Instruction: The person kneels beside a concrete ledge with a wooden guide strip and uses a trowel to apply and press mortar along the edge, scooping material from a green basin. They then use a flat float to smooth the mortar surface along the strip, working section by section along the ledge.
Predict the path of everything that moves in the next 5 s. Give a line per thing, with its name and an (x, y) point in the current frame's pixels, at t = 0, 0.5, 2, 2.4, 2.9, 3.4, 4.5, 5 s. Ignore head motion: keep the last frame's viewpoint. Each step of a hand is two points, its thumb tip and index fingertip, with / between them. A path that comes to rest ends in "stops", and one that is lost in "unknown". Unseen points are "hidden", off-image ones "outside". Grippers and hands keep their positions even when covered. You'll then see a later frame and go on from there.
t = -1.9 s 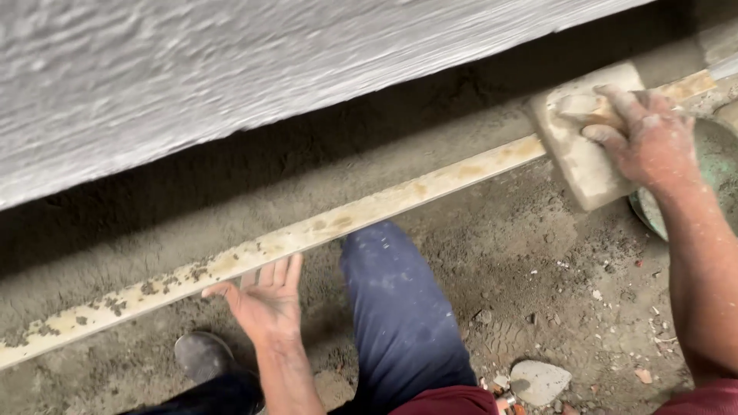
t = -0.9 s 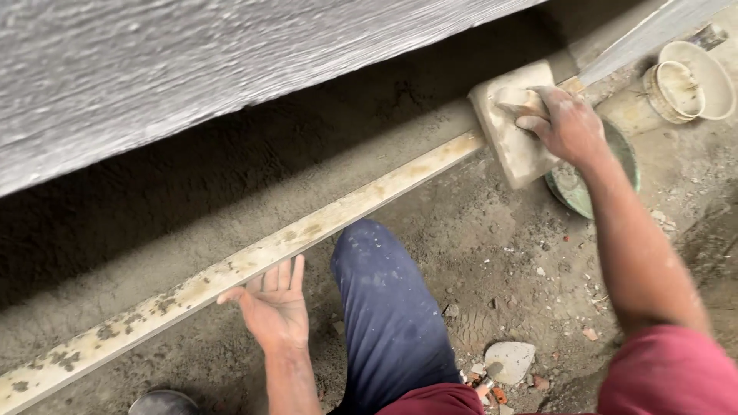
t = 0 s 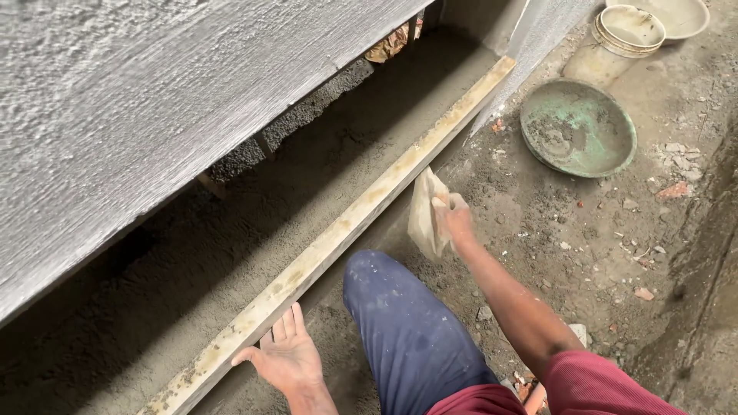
cream rectangular plastering float: (429, 214) (441, 210) (450, 200) (451, 197) (452, 211) (444, 214) (457, 173) (410, 145)
right hand: (436, 204)/(438, 200) (449, 201)/(451, 199) (462, 189)/(467, 187) (462, 188)/(473, 177) (462, 198)/(470, 196) (453, 200)/(460, 200) (461, 169)/(460, 140) (406, 142)/(401, 122)

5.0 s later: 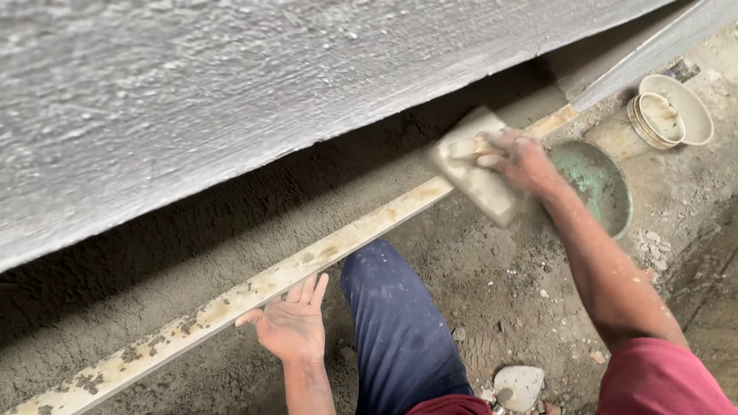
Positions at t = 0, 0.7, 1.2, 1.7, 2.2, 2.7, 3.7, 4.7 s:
cream rectangular plastering float: (482, 165) (464, 179) (453, 152) (505, 145) (392, 160) (504, 131) (511, 136) (526, 133)
left hand: (234, 313)/(278, 275) (235, 312)/(297, 306) (233, 312)/(290, 315) (232, 302)/(289, 306) (234, 300)/(280, 300) (239, 295)/(295, 302) (253, 291)/(296, 294) (240, 294)/(283, 295)
right hand: (482, 161)/(481, 141) (475, 177)/(480, 147) (452, 158)/(462, 142) (509, 131)/(538, 120) (401, 151)/(413, 150) (510, 113)/(522, 114) (513, 117)/(521, 119) (536, 108)/(544, 114)

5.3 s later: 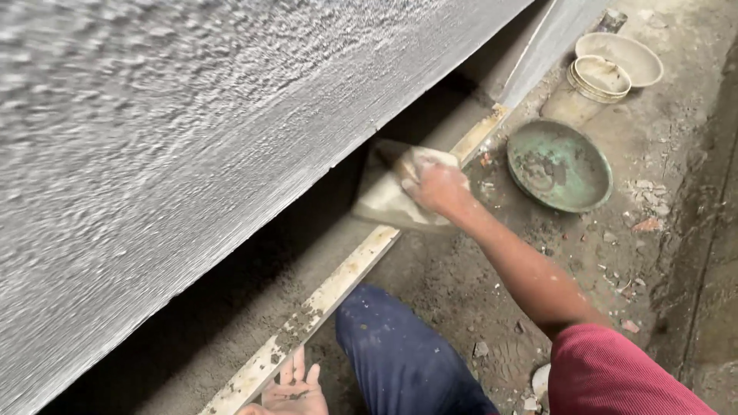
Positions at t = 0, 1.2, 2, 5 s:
cream rectangular plastering float: (404, 186) (400, 191) (443, 134) (450, 132)
left hand: (240, 399)/(267, 360) (272, 382)/(264, 360) (286, 377)/(284, 359) unknown
right hand: (407, 178)/(420, 153) (411, 192)/(405, 182) (444, 125)/(456, 124) (415, 121)/(423, 88)

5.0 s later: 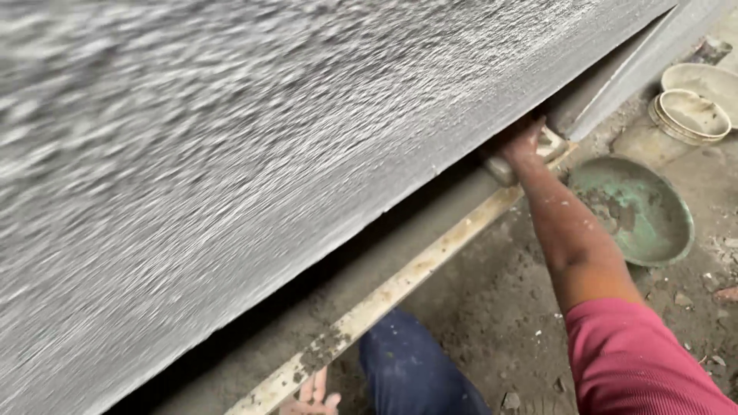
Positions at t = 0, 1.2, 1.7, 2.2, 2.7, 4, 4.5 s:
cream rectangular plastering float: (521, 150) (390, 267) (404, 226) (347, 275) (391, 280) (276, 347) (342, 310)
right hand: (485, 134)/(499, 101) (393, 290)/(379, 258) (385, 233)/(389, 199) (331, 287)/(338, 246) (373, 283)/(383, 252) (244, 356)/(262, 311) (337, 314)/(316, 259)

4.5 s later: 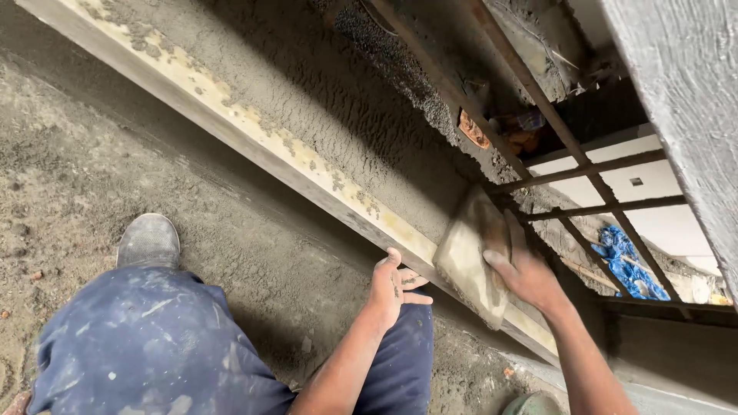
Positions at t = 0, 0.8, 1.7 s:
cream rectangular plastering float: (475, 256) (446, 226) (366, 157)
right hand: (487, 256)/(509, 219) (455, 214)/(479, 171) (374, 142)/(390, 99)

